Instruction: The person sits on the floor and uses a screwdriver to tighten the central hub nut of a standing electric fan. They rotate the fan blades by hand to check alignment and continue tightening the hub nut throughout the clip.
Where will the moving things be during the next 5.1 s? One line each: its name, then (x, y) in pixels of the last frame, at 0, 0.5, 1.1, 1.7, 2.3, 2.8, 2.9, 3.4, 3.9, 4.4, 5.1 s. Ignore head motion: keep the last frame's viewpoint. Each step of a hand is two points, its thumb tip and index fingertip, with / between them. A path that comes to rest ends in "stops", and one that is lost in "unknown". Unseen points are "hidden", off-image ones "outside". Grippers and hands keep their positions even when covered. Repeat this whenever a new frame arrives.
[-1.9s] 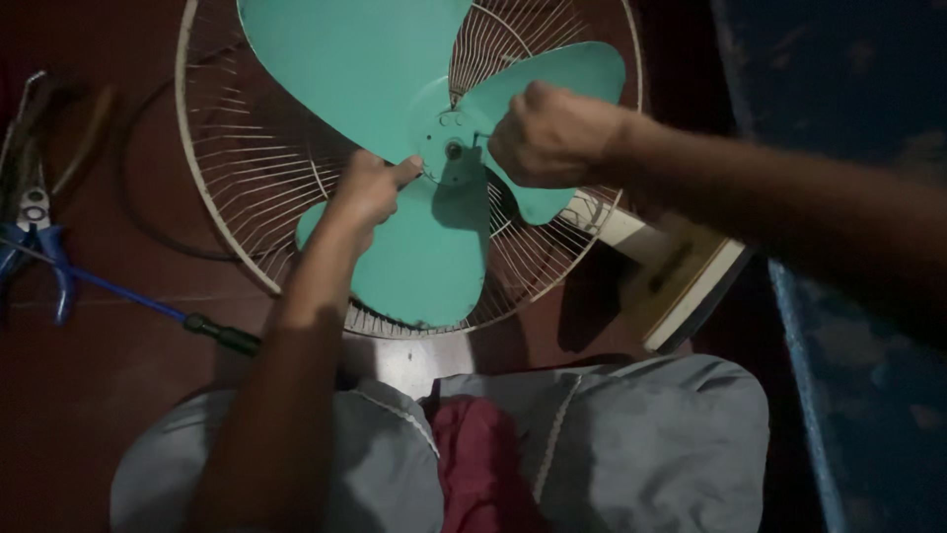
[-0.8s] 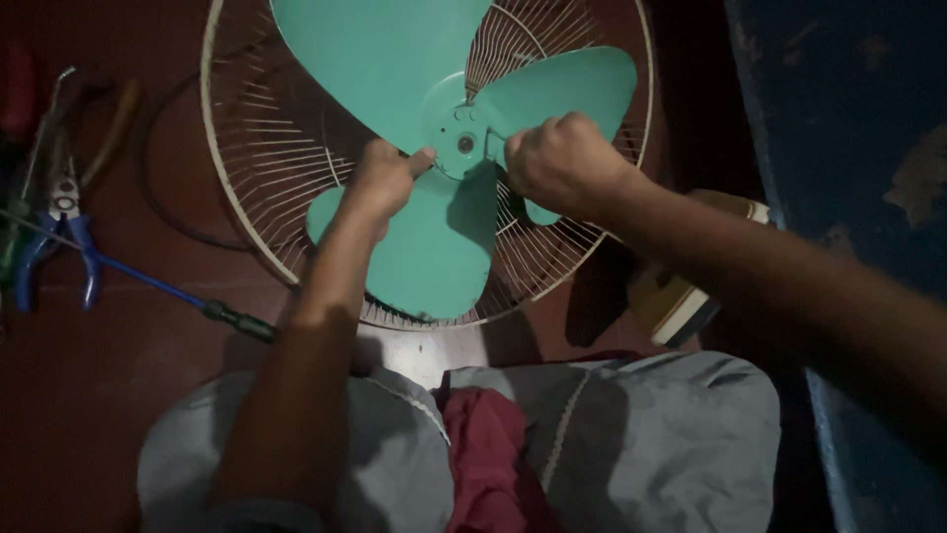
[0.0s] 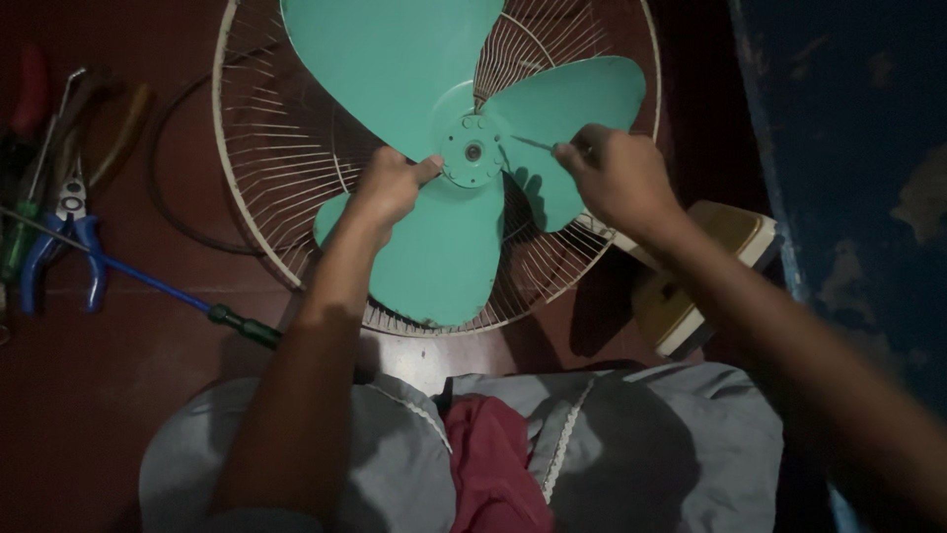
small green-handled screwdriver: (558, 150) (536, 147) (521, 144) (505, 145) (499, 146) (507, 145) (510, 141) (505, 140) (505, 141) (498, 141) (495, 142)
left hand: (441, 160)/(443, 160) (439, 159)/(443, 158) (441, 160)/(442, 159) (431, 166)/(429, 165) (431, 173)/(428, 167) (435, 166)/(437, 163) (436, 166)/(437, 164) (435, 166)/(428, 157) (432, 165)/(427, 158) (429, 165)/(425, 158) (424, 166)/(414, 169)
right hand: (558, 149)/(572, 156) (534, 148)/(555, 151) (527, 143)/(551, 152) (518, 159)/(529, 152) (505, 157)/(537, 153) (523, 144)/(545, 153) (515, 139)/(533, 144) (524, 152)/(542, 153) (505, 157)/(543, 153) (502, 161)/(535, 149) (504, 151)/(516, 146)

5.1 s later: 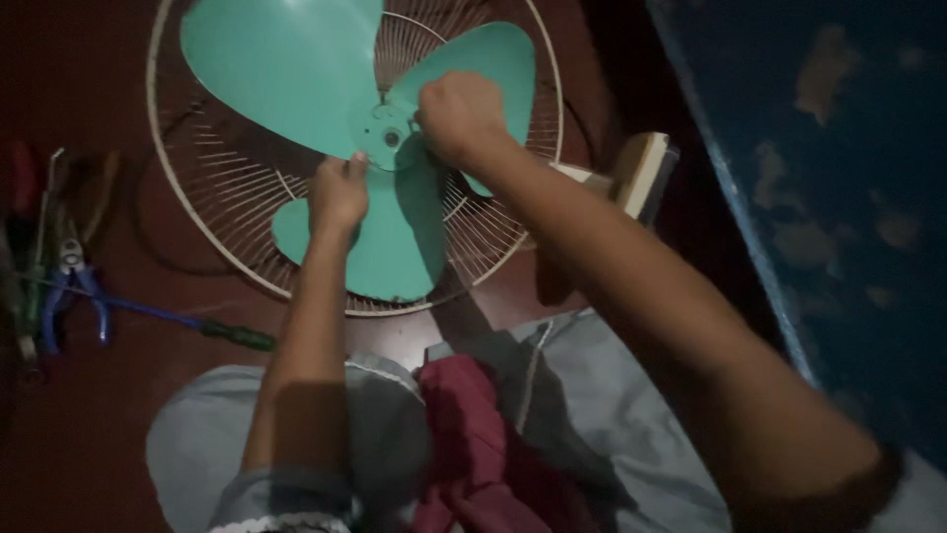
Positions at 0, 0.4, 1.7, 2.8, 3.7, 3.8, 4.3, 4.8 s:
small green-handled screwdriver: (417, 120) hidden hidden (440, 132) (420, 130) (419, 128) (424, 128) (430, 128)
left hand: (361, 153)/(357, 159) (362, 157)/(353, 179) (337, 149)/(322, 158) (330, 188)/(328, 162) (330, 186)/(334, 161) (330, 186)/(322, 159) (406, 146)/(412, 120) (412, 142)/(434, 131)
right hand: (427, 126)/(438, 120) (427, 142)/(438, 142) (422, 148)/(446, 135) (448, 128)/(462, 129) (441, 132)/(427, 120) (449, 127)/(428, 112) (406, 135)/(395, 96) (420, 121)/(456, 109)

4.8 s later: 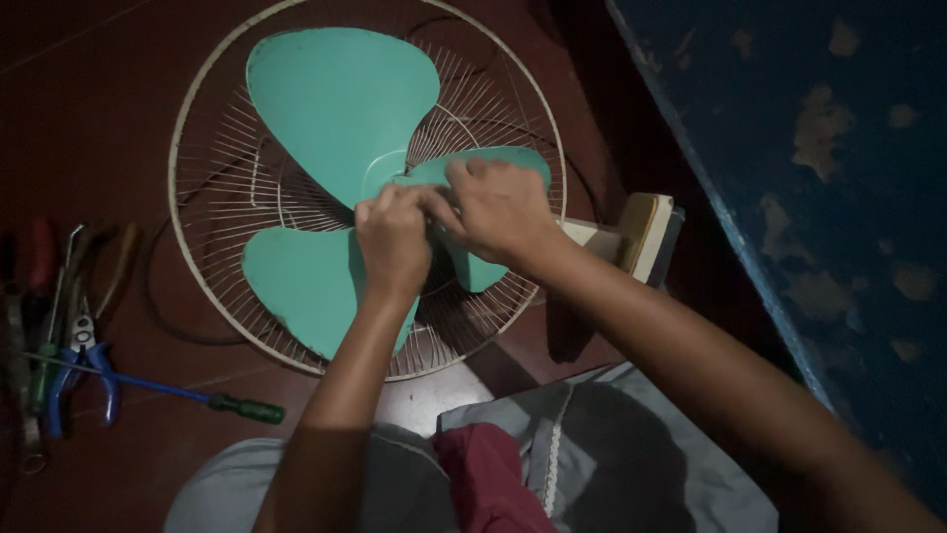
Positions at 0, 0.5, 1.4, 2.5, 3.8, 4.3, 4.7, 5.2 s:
left hand: (418, 216)/(438, 205) (418, 206)/(435, 196) (366, 208)/(366, 197) (419, 209)/(429, 190) (431, 212)/(434, 183) (426, 209)/(433, 182) (386, 202)/(388, 172) (398, 204)/(399, 177)
right hand: (427, 200)/(461, 187) (436, 197)/(462, 196) (453, 206)/(470, 197) (437, 216)/(443, 184) (461, 207)/(445, 217) (433, 208)/(446, 194) (451, 208)/(451, 197) (471, 199)/(458, 214)

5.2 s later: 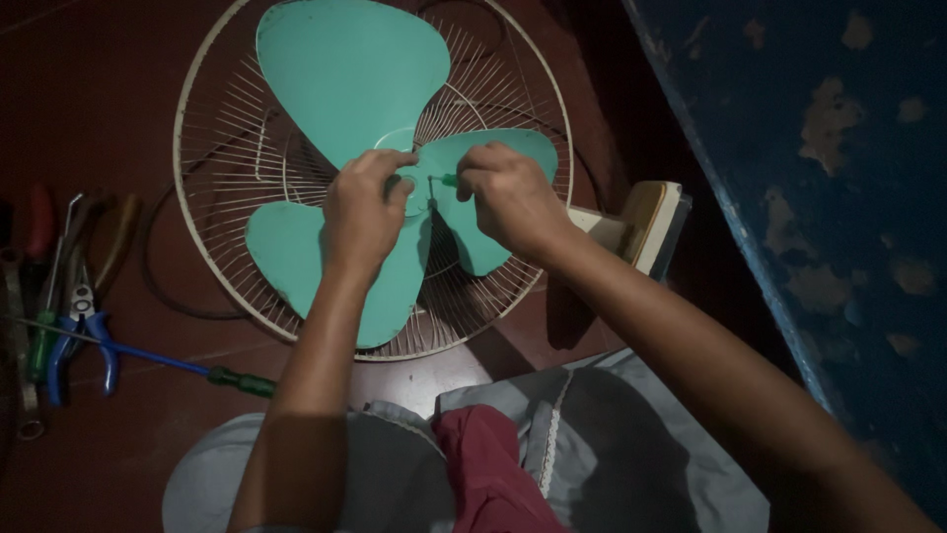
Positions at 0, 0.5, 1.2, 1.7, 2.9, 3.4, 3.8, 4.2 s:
small green-handled screwdriver: (451, 181) (458, 179) (453, 177) (449, 187) (448, 182) (450, 184) (451, 180) (480, 165)
left hand: (411, 184)/(412, 157) (444, 193)/(452, 171) (396, 185)/(406, 156) (436, 206)/(451, 166) (439, 199)/(452, 161) (434, 191)/(451, 163) (410, 184)/(417, 160) (407, 206)/(434, 180)
right hand: (484, 183)/(471, 197) (455, 199)/(470, 179) (468, 180)/(469, 176) (475, 184)/(451, 179) (483, 187)/(450, 197) (450, 186)/(461, 176) (483, 183)/(461, 190) (496, 170)/(493, 155)

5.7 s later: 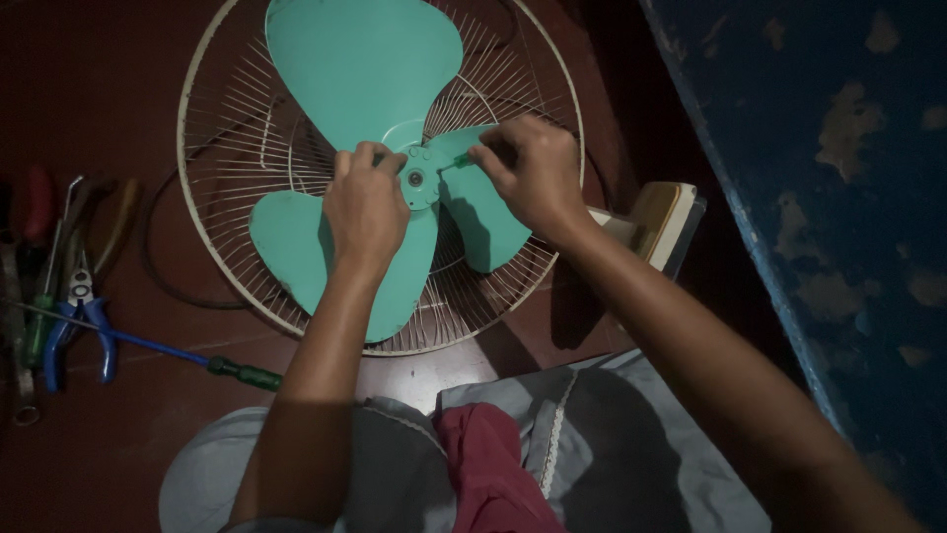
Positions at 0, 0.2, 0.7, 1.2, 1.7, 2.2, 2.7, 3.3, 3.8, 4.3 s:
small green-handled screwdriver: (466, 158) (466, 158) (465, 151) (470, 155) (478, 147) (475, 149) (466, 150) (453, 175) (463, 175) (463, 174)
left hand: (397, 180)/(402, 160) (395, 180)/(400, 160) (420, 173)/(423, 168) (420, 176)/(419, 174) (405, 179)/(413, 167) (407, 180)/(415, 167) (408, 182)/(415, 171) (440, 182)/(456, 148) (440, 185)/(459, 159) (439, 184)/(456, 159)
right hand: (475, 151)/(485, 144) (475, 150)/(485, 142) (484, 135)/(488, 134) (493, 143)/(498, 134) (496, 137)/(505, 127) (491, 135)/(496, 122) (476, 137)/(482, 121) (464, 173)/(459, 160) (457, 173)/(486, 162) (468, 182)/(470, 176)

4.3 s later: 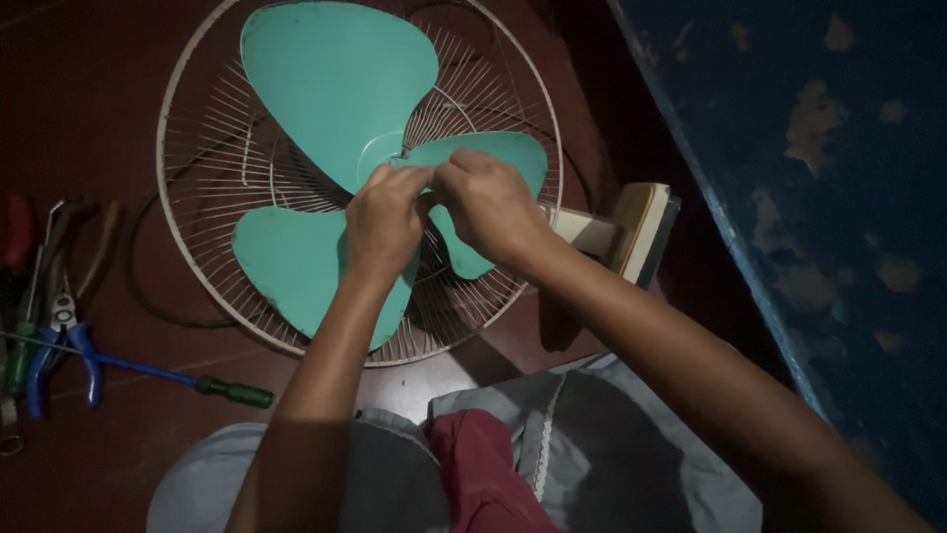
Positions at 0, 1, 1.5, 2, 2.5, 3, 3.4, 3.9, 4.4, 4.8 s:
left hand: (418, 195)/(433, 171) (409, 205)/(416, 174) (429, 182)/(438, 163) (396, 180)/(409, 155) (434, 201)/(452, 173) (423, 195)/(439, 161) (431, 204)/(452, 167) (431, 195)/(449, 164) (436, 203)/(448, 166) (442, 194)/(447, 176)
right hand: (445, 193)/(446, 187) (461, 188)/(444, 186) (441, 194)/(459, 168) (460, 204)/(455, 193) (472, 194)/(441, 192) (467, 194)/(459, 184) (465, 194)/(444, 196) (447, 192)/(455, 179) (470, 195)/(443, 198) (444, 191)/(462, 180)

